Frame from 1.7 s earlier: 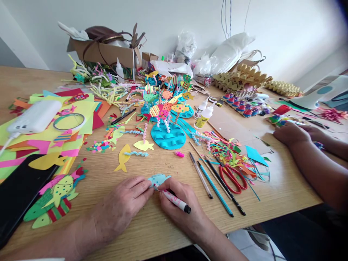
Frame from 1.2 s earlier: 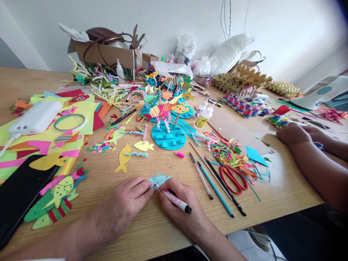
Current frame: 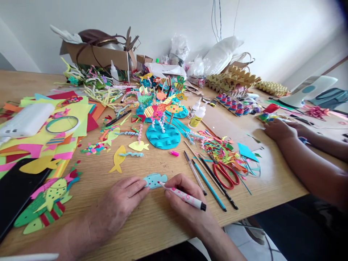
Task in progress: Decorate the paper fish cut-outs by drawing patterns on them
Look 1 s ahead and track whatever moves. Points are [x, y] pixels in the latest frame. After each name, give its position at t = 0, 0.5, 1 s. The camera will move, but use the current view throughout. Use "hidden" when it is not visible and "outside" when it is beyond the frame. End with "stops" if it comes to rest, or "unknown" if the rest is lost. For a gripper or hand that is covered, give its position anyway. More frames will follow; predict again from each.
white and pink marker with black end: [185, 197] [175, 192] [172, 191]

